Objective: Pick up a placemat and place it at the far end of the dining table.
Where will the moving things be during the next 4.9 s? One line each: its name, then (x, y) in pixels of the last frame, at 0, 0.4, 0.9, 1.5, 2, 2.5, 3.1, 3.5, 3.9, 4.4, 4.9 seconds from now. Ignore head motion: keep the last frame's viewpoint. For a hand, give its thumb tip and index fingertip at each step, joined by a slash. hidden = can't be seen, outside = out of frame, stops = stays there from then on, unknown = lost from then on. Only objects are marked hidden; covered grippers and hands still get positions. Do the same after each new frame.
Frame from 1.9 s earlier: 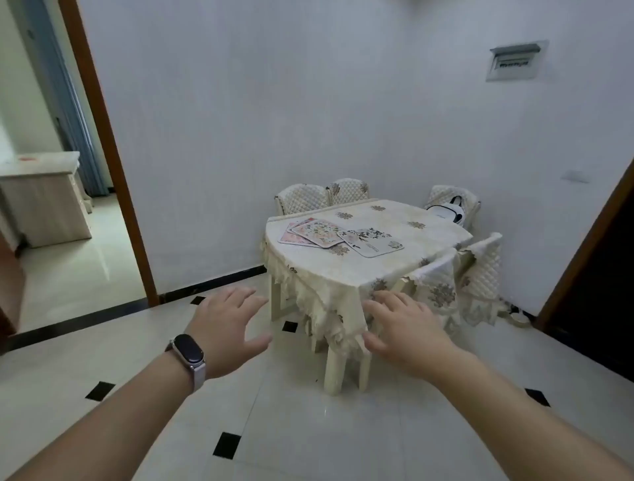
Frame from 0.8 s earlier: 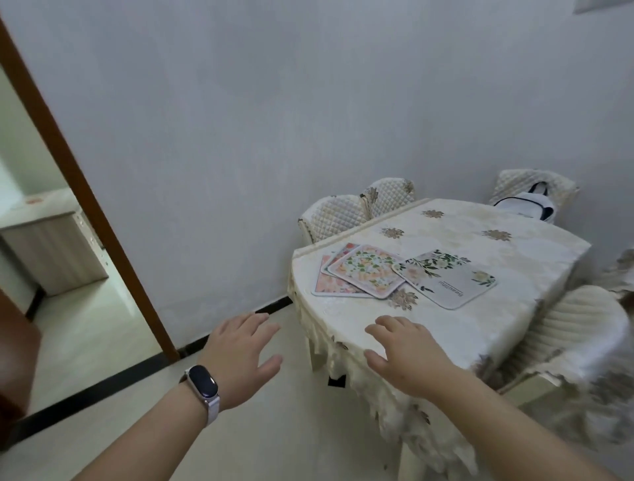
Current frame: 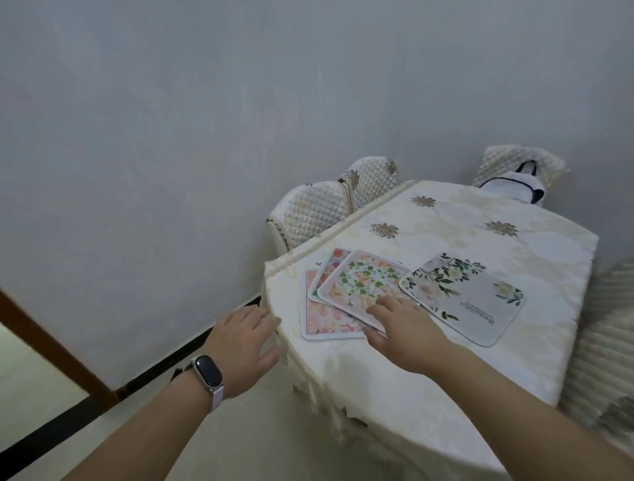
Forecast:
white rose placemat with 'Beautiful' text: (464, 297) (464, 297) (464, 297) (458, 296) (458, 303) (457, 308) (454, 295) (450, 277) (444, 264) (524, 320) outside
left hand: (276, 352)/(272, 334) (288, 293)/(291, 287) (356, 286)/(359, 276) (408, 283)/(409, 281) (413, 276)/(412, 270) (422, 274)/(422, 270) (419, 261)/(421, 256) (404, 247)/(405, 239) (383, 235)/(386, 225) (436, 267)/(444, 251) (632, 398)/outside
right hand: (365, 327)/(366, 310) (371, 296)/(377, 285) (417, 299)/(421, 297) (483, 323)/(494, 327) (502, 323)/(509, 330) (498, 318)/(504, 317) (498, 311)/(503, 300) (492, 291)/(505, 277) (469, 281)/(489, 260) (549, 367)/(578, 335) outside

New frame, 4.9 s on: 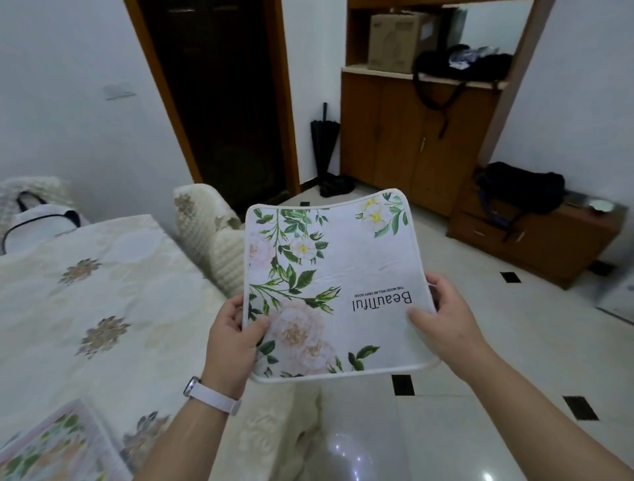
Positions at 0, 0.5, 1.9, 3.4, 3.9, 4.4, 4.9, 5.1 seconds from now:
white rose placemat with 'Beautiful' text: (335, 286) (450, 218) (306, 135) (202, 109) (163, 112) (127, 115) (83, 132) (57, 140)
left hand: (265, 319)/(257, 299) (382, 243)/(375, 226) (280, 157)/(274, 148) (187, 133)/(182, 128) (153, 138)/(147, 135) (128, 143)/(119, 142) (89, 164)/(80, 166) (66, 175)/(55, 175)
right hand: (413, 311)/(411, 278) (510, 250)/(514, 221) (336, 143)/(332, 130) (226, 117)/(220, 109) (182, 122)/(175, 114) (142, 128)/(132, 122) (98, 141)/(86, 137) (75, 149)/(61, 145)

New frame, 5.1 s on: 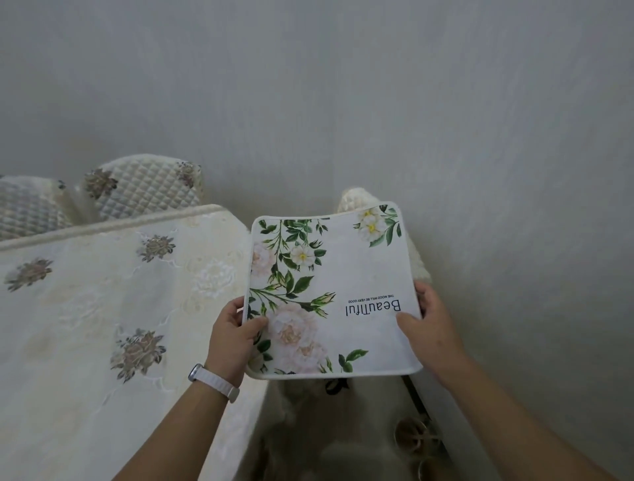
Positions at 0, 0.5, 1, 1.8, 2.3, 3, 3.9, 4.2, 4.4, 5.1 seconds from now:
white rose placemat with 'Beautiful' text: (330, 292) (240, 284) (211, 268) (216, 279) (210, 288) (197, 292) (212, 281) (216, 280) stops
left hand: (264, 320)/(257, 303) (192, 333)/(185, 319) (178, 332)/(165, 323) (190, 332)/(179, 329) (213, 342)/(203, 339) (199, 336)/(179, 329) (181, 339)/(170, 331) (175, 326)/(161, 320) (174, 318)/(161, 312) (184, 337)/(162, 328)
right hand: (401, 318)/(401, 289) (300, 283)/(293, 261) (259, 261)/(248, 249) (264, 274)/(257, 265) (258, 300)/(257, 290) (244, 277)/(244, 269) (261, 277)/(256, 275) (266, 284)/(263, 280) (266, 283)/(263, 278) (269, 291)/(269, 278)

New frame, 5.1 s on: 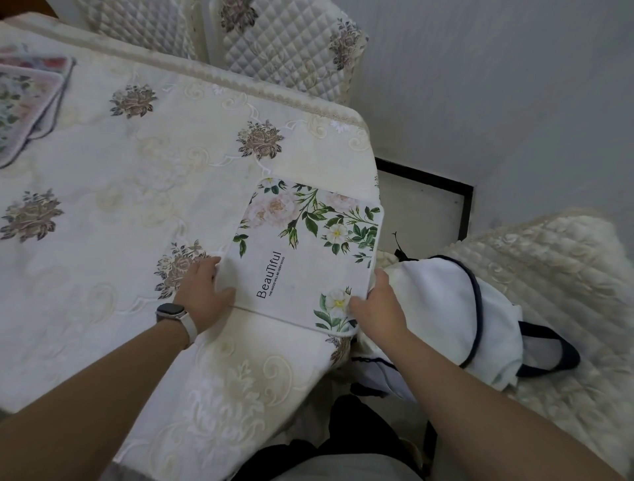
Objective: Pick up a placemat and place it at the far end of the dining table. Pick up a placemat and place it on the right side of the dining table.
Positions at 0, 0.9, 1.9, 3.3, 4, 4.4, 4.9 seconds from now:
left hand: (233, 291)/(217, 261) (232, 308)/(223, 273) (82, 361)/(83, 321) unknown
right hand: (355, 298)/(365, 275) (330, 327)/(354, 290) (190, 301)/(190, 267) unknown

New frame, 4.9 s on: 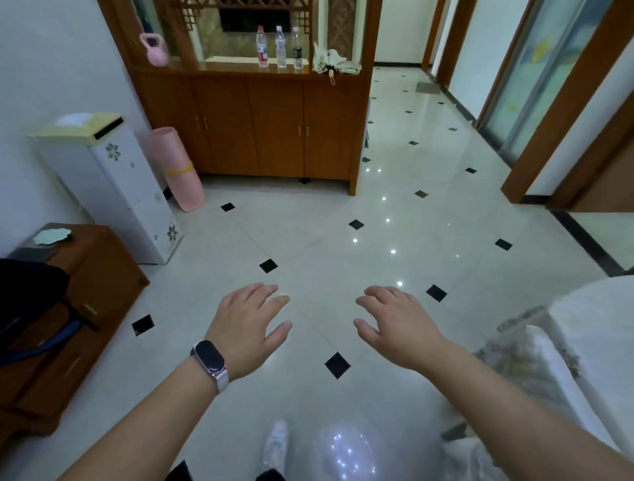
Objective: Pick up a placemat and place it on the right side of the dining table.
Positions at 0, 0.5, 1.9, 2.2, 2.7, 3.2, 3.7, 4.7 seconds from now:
left hand: (286, 324)/(282, 306) (304, 214)/(309, 209) (490, 150)/(492, 152) (520, 134)/(523, 138) (583, 148)/(589, 152) outside outside outside
right hand: (359, 319)/(359, 303) (348, 217)/(359, 216) (524, 167)/(531, 173) (552, 141)/(562, 149) (609, 166)/(619, 176) outside outside outside

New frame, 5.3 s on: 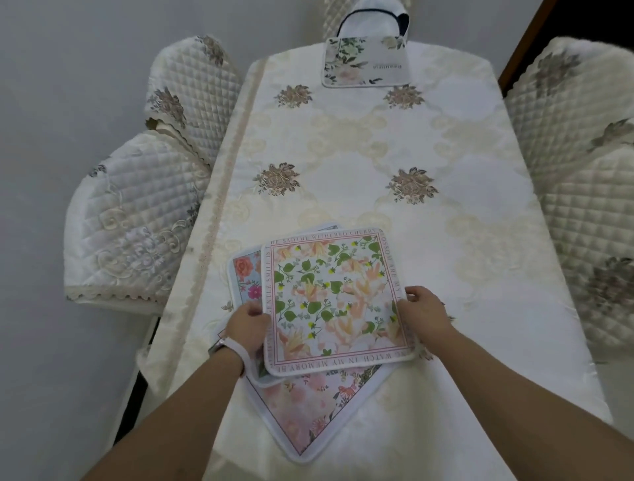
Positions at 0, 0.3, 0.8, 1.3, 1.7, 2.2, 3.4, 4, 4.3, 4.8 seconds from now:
peach lily placemat with green leaves and lettered border: (335, 298) (332, 297) (347, 303) (411, 339) (518, 415) outside outside outside outside outside
left hand: (265, 319)/(269, 314) (282, 301)/(278, 298) (287, 307)/(284, 299) (331, 322)/(329, 311) (431, 381)/(433, 363) outside outside outside outside outside
right hand: (397, 302)/(398, 294) (395, 302)/(394, 292) (414, 312)/(411, 298) (505, 408)/(505, 385) outside outside outside outside outside outside

